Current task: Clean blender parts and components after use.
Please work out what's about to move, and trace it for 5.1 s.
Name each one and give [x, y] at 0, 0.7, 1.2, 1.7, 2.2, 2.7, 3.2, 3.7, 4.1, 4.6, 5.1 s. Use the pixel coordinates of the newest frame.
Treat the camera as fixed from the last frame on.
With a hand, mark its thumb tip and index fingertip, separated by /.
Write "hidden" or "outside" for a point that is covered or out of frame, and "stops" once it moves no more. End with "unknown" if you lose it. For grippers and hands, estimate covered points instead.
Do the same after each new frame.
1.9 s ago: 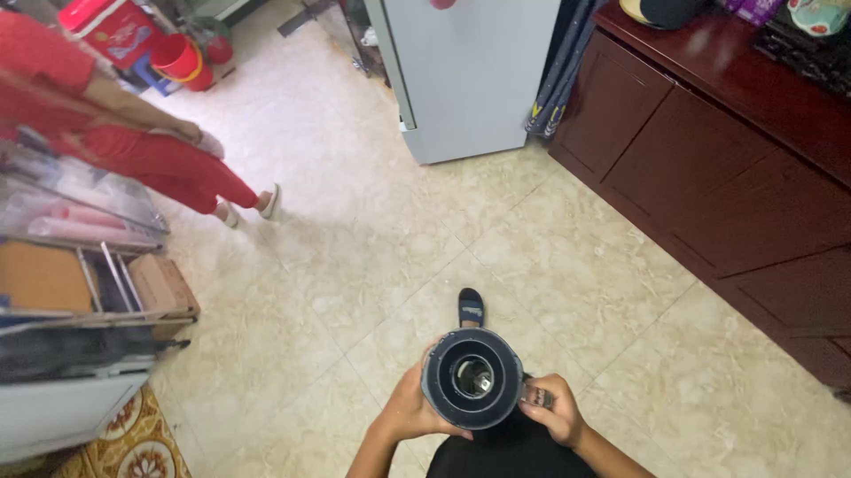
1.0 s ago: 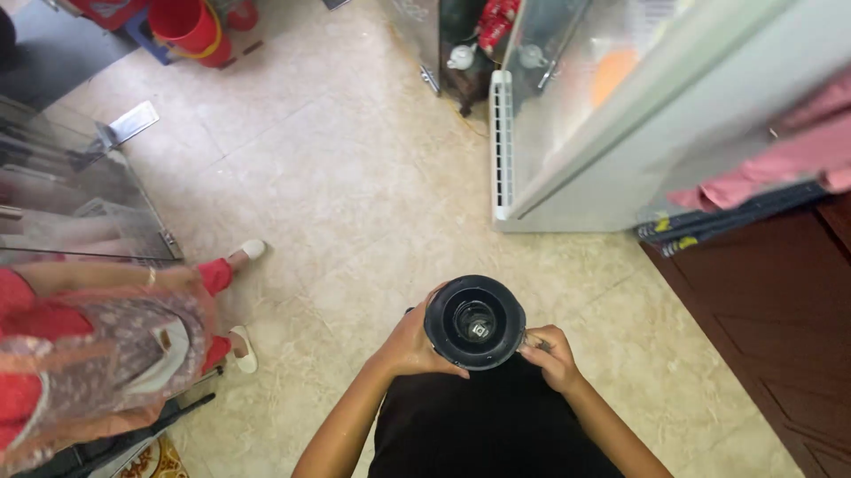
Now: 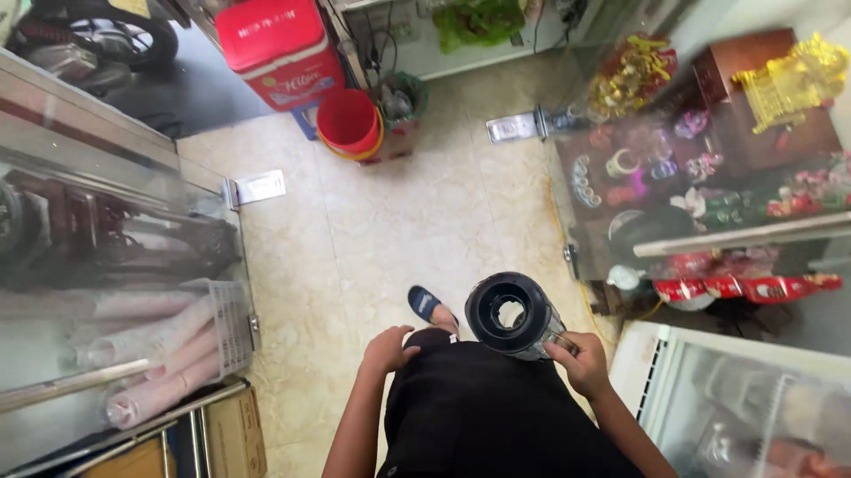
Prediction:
clear blender jar with black lid: [512, 316] [462, 26] outside outside outside outside outside outside stops
left hand: [418, 350]/[412, 328] [387, 159]/[381, 153] [367, 57]/[368, 52] outside outside outside [357, 1]/[353, 9] [351, 0]/[346, 9] [362, 31]/[358, 40] [356, 25]/[353, 34] [358, 34]/[355, 43]
right hand: [549, 346]/[566, 361] [503, 65]/[513, 79] outside outside outside outside outside outside outside outside outside

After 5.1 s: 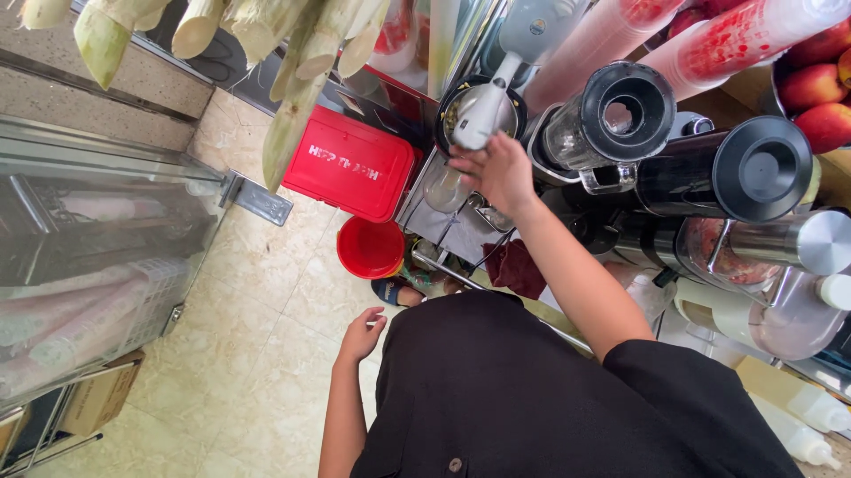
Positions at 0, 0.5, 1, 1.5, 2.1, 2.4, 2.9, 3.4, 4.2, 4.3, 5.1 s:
citrus juicer press lever: [484, 106] [513, 40] [509, 44] [521, 52] stops
ribbed metal reamer cone: [482, 129] [482, 129] [482, 129] [482, 129] [482, 129] [482, 129] [482, 129] [482, 129] [482, 129] [478, 130] [469, 173]
small clear plastic spout: hidden hidden hidden hidden [463, 184] [462, 185] [466, 188] [454, 207] [379, 258] [373, 263] [403, 219]
left hand: [384, 319]/[382, 308] [381, 325]/[380, 316] [378, 333]/[378, 325] [377, 333]/[377, 325] [377, 330]/[378, 323] [374, 337]/[374, 329] [375, 340]/[374, 333] [379, 313]/[380, 303] [384, 259]/[402, 257] [380, 264]/[398, 261] [414, 228]/[427, 224]
right hand: [493, 135]/[462, 140] [528, 44]/[531, 14] [506, 61]/[504, 35] [464, 171]/[466, 154] [481, 198]/[475, 198] [459, 187]/[459, 200] [458, 188]/[459, 196] [450, 206]/[450, 214] [474, 181]/[485, 151] [474, 155]/[491, 115] [454, 194]/[479, 149]

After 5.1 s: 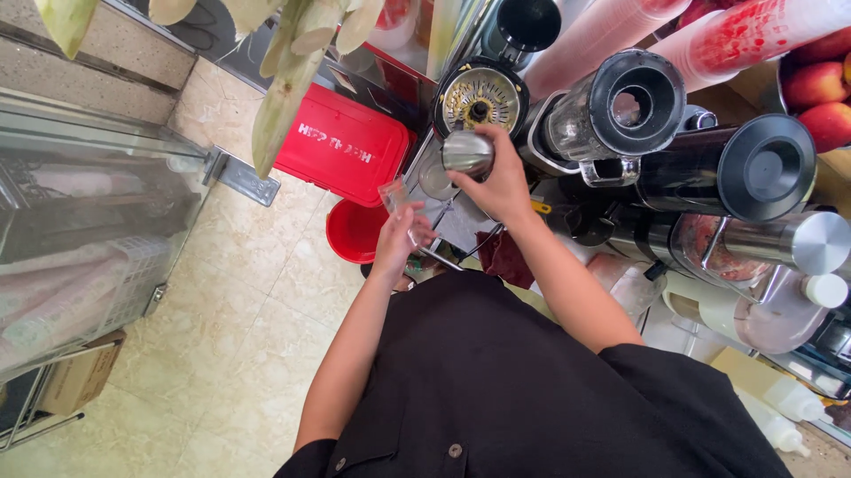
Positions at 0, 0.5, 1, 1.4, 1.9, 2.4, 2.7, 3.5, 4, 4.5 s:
ribbed metal reamer cone: [467, 154] [471, 175] [458, 196] [430, 220] [415, 213] [402, 222] [400, 223] [405, 251] [413, 236] [479, 268]
small clear plastic spout: [396, 199] [408, 199] [418, 199] [400, 211] [383, 216] [375, 221] [372, 221] [375, 248] [387, 233] [428, 240]
left hand: [407, 209]/[421, 205] [430, 174]/[425, 177] [419, 187]/[446, 199] [407, 216]/[427, 217] [397, 224]/[408, 215] [382, 233]/[402, 219] [379, 233]/[399, 226] [381, 257]/[400, 244] [393, 240]/[406, 242] [461, 259]/[461, 275]
right hand: [450, 175]/[479, 128] [459, 195]/[485, 153] [449, 219]/[467, 175] [432, 245]/[430, 196] [420, 242]/[410, 194] [448, 209]/[441, 173] [477, 152]/[476, 139] [517, 98]/[522, 85] [444, 236]/[447, 204] [477, 281]/[495, 256]

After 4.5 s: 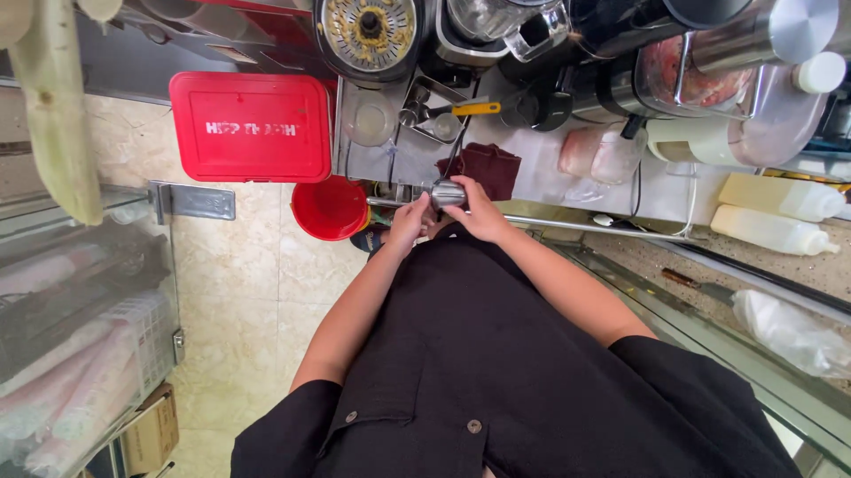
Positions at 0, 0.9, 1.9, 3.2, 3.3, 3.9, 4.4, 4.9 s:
ribbed metal reamer cone: [447, 195] [489, 169] stops
round metal juicer strainer: [368, 27] [368, 27] [368, 27] [368, 26] [368, 27] [367, 24] [354, 29] [463, 163]
small clear plastic spout: [381, 189] [449, 173] stops
left hand: [424, 195]/[432, 210] [468, 186]/[441, 174] [375, 134]/[384, 122] [373, 72]/[358, 70] [374, 75]/[356, 71] [354, 81]/[353, 71] [316, 61]/[330, 71] [382, 162]/[390, 162]
right hand: [446, 211]/[454, 177] [488, 200]/[495, 179] [434, 91]/[426, 89] outside [399, 4]/outside outside/[399, 8] [397, 11]/[411, 5] [497, 172]/[507, 170]

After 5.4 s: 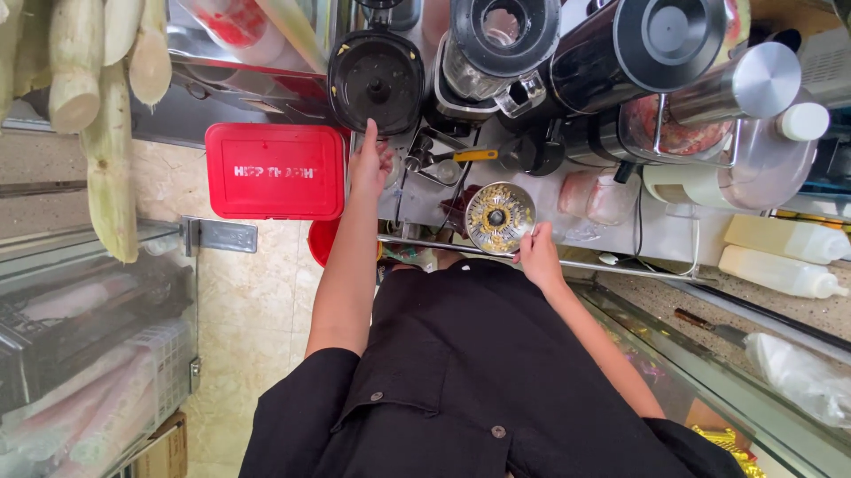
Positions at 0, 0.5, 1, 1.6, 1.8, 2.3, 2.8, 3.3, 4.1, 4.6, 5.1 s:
round metal juicer strainer: [500, 218] [505, 222] [509, 219] [509, 219] [511, 218] [519, 222] [511, 223] [447, 261] [452, 342] [413, 335] [408, 346]
translucent gray juice collector bowl: [376, 84] [377, 86] [378, 94] [376, 97] [370, 97] [367, 97] [407, 193] [398, 258] [396, 343] [409, 349] [401, 356]
left hand: [369, 123]/[381, 138] [375, 120]/[384, 144] [359, 126]/[378, 142] [360, 133]/[363, 138] [355, 134]/[367, 144] [347, 138]/[360, 157] [374, 218]/[376, 216] [398, 275]/[387, 275] [397, 340]/[393, 337] [377, 361]/[375, 327] [377, 376]/[375, 345]
right hand: [525, 232]/[532, 234] [529, 238]/[537, 242] [529, 234]/[535, 237] [527, 234]/[531, 235] [529, 234]/[533, 235] [538, 242]/[540, 242] [538, 236]/[542, 234] [483, 267]/[489, 264] [489, 348]/[495, 342] [478, 340]/[477, 328] [464, 219]/[462, 228]

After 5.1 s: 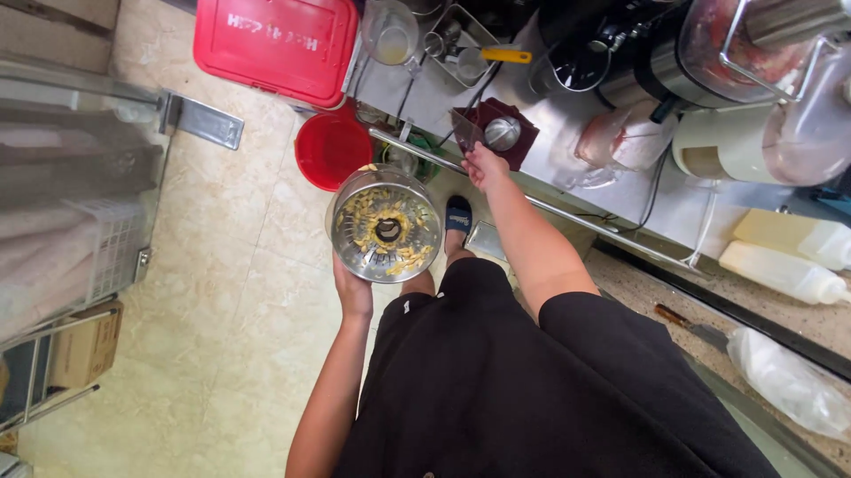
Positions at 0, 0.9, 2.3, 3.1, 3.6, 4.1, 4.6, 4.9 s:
ribbed metal reamer cone: [501, 133] [501, 133] [255, 414] outside outside outside outside outside
round metal juicer strainer: [387, 232] [404, 210] [287, 323] outside outside outside outside outside
translucent gray juice collector bowl: [380, 214] [395, 204] [282, 326] outside outside outside outside outside
small clear plastic spout: [467, 131] [421, 206] hidden hidden hidden hidden hidden hidden
left hand: [344, 252]/[349, 227] [368, 235]/[373, 231] [296, 366]/[299, 356] outside outside outside outside outside
right hand: [476, 141]/[471, 152] [448, 190]/[452, 180] [296, 405]/[244, 391] outside outside outside outside outside

